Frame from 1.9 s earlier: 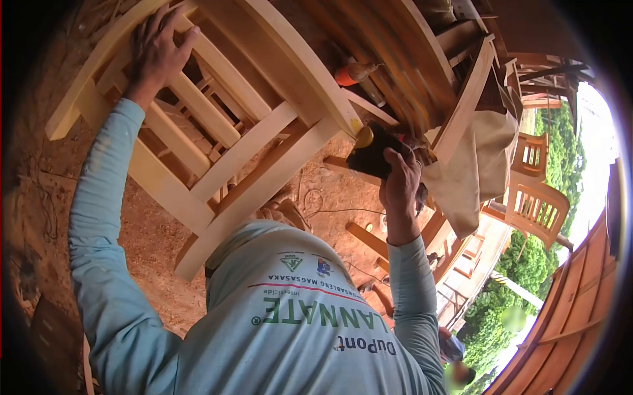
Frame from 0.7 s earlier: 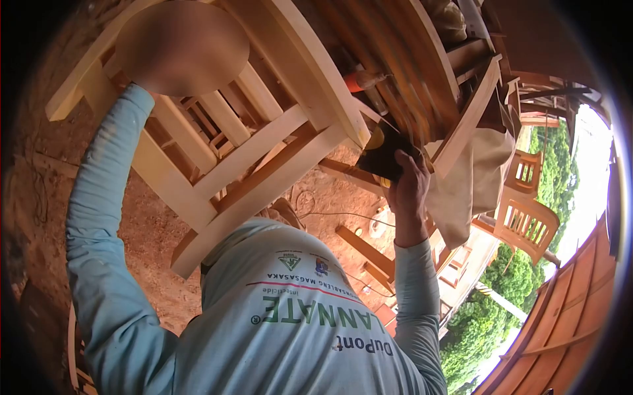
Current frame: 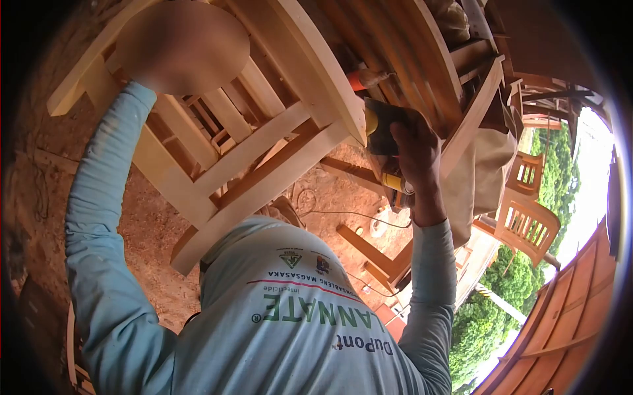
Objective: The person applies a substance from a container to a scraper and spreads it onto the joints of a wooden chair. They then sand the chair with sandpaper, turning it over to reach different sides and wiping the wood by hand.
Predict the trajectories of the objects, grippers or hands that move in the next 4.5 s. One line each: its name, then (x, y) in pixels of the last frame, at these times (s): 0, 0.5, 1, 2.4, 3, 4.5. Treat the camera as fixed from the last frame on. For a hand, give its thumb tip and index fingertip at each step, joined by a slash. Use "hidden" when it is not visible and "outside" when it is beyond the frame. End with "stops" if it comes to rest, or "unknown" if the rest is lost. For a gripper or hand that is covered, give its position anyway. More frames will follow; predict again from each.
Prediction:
dark flat scraper with yellow putty: (384, 126) (357, 117) (385, 145) (413, 163) (399, 152) (383, 153)
right hand: (397, 125)/(399, 111) (361, 133)/(361, 117) (392, 151)/(394, 138) (427, 175)/(423, 167) (408, 156)/(406, 140) (393, 153)/(394, 144)

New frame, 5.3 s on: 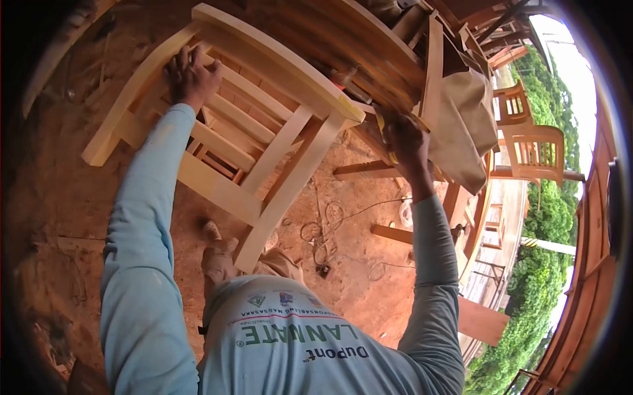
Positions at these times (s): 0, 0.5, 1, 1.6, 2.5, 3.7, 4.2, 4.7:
dark flat scraper with yellow putty: (386, 124) (372, 131) (372, 134) (371, 132) (360, 121) (361, 129) (356, 134) (354, 122)
left hand: (215, 62)/(199, 45) (189, 41)/(189, 24) (185, 42)/(183, 28) stops
right hand: (392, 127)/(391, 122) (382, 128)/(383, 124) (382, 130)/(384, 129) (378, 129)/(382, 127) (369, 115)/(373, 114) (373, 127)/(374, 125) (367, 129)/(369, 128) (367, 120)/(366, 115)

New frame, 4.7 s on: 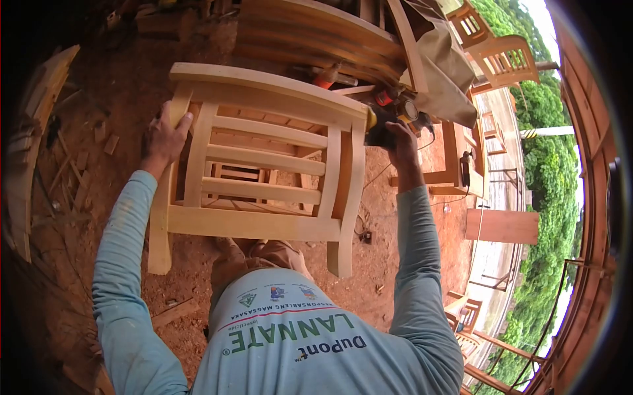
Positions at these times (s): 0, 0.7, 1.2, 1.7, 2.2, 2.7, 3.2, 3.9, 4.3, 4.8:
dark flat scraper with yellow putty: (379, 127) (335, 87) (288, 70) (276, 83) (330, 93) (294, 87) (294, 68) (286, 94) (328, 92) (314, 90)
right hand: (389, 123)/(385, 118) (347, 88)/(344, 76) (294, 66)/(287, 62) (291, 93)/(281, 85) (332, 87)/(331, 78) (299, 78)/(300, 78) (309, 69)/(304, 62) (302, 98)/(289, 87) (330, 85)/(331, 77) (320, 81)/(320, 77)

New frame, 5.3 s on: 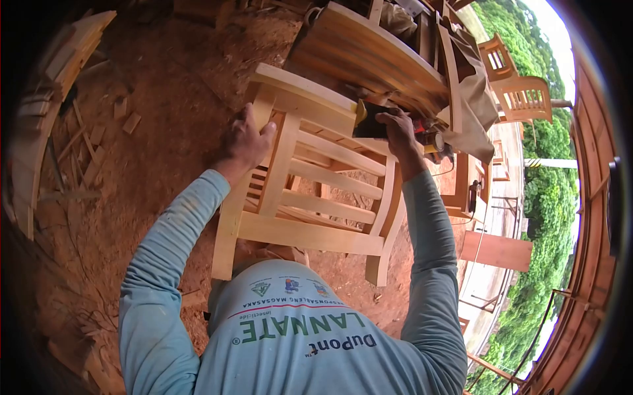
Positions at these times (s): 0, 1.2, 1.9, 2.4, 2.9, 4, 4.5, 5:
dark flat scraper with yellow putty: (369, 119) (385, 117) (324, 83) (307, 90) (338, 96) (329, 95) (313, 79) (285, 70)
right hand: (377, 113)/(377, 108) (395, 114)/(394, 110) (329, 76)/(325, 75) (312, 95)/(305, 87) (345, 94)/(342, 87) (334, 92)/(337, 83) (322, 75)/(324, 66) (293, 62)/(288, 57)

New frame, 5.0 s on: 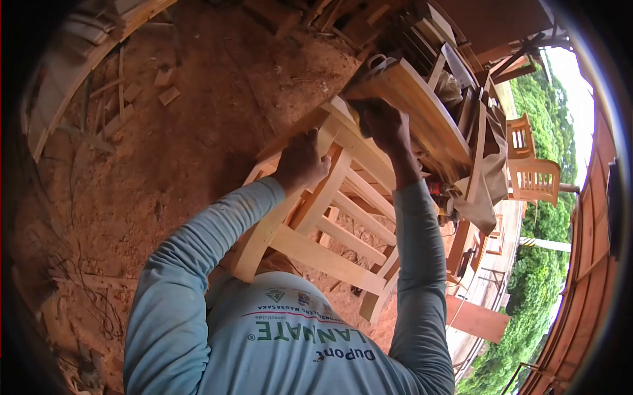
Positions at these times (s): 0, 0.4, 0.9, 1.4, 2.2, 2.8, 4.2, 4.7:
dark flat scraper with yellow putty: (360, 113) (349, 100) (332, 109) (369, 117) (374, 81) (357, 91) (438, 271) (424, 309)
left hand: (327, 157)/(311, 131) (326, 156)/(310, 131) (325, 157)/(311, 134) (325, 157)/(310, 132) (327, 157)/(310, 133) (326, 157)/(311, 132) (402, 254)/(406, 231) (349, 194)/(348, 160)
right hand: (370, 109)/(366, 102) (356, 98)/(350, 94) (340, 125)/(334, 111) (381, 111)/(380, 105) (380, 75)/(373, 74) (360, 87)/(359, 93) (445, 276)/(449, 265) (430, 315)/(432, 305)

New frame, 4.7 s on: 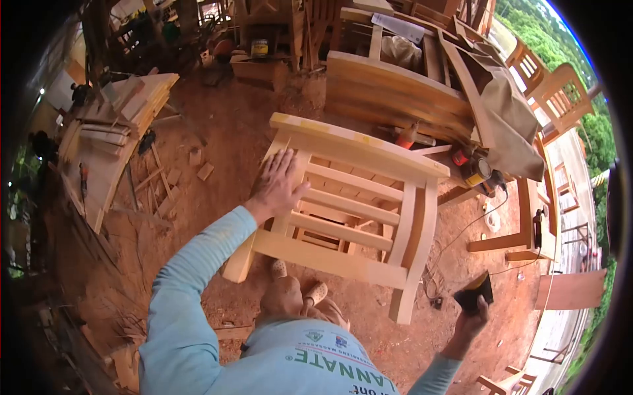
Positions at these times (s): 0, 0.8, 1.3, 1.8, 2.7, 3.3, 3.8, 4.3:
dark flat scraper with yellow putty: (474, 293) (415, 208) (307, 132) (311, 141) (307, 129) (305, 136) (319, 132) (281, 129)
left hand: (307, 184)/(295, 155) (311, 180)/(313, 155) (250, 188)/(261, 192) stops
right hand: (482, 299)/(484, 286) (423, 215)/(422, 208) (312, 134)/(305, 131) (311, 152)/(304, 148) (309, 131)/(307, 127) (305, 141)/(301, 135) (319, 138)/(315, 132) (283, 134)/(278, 128)

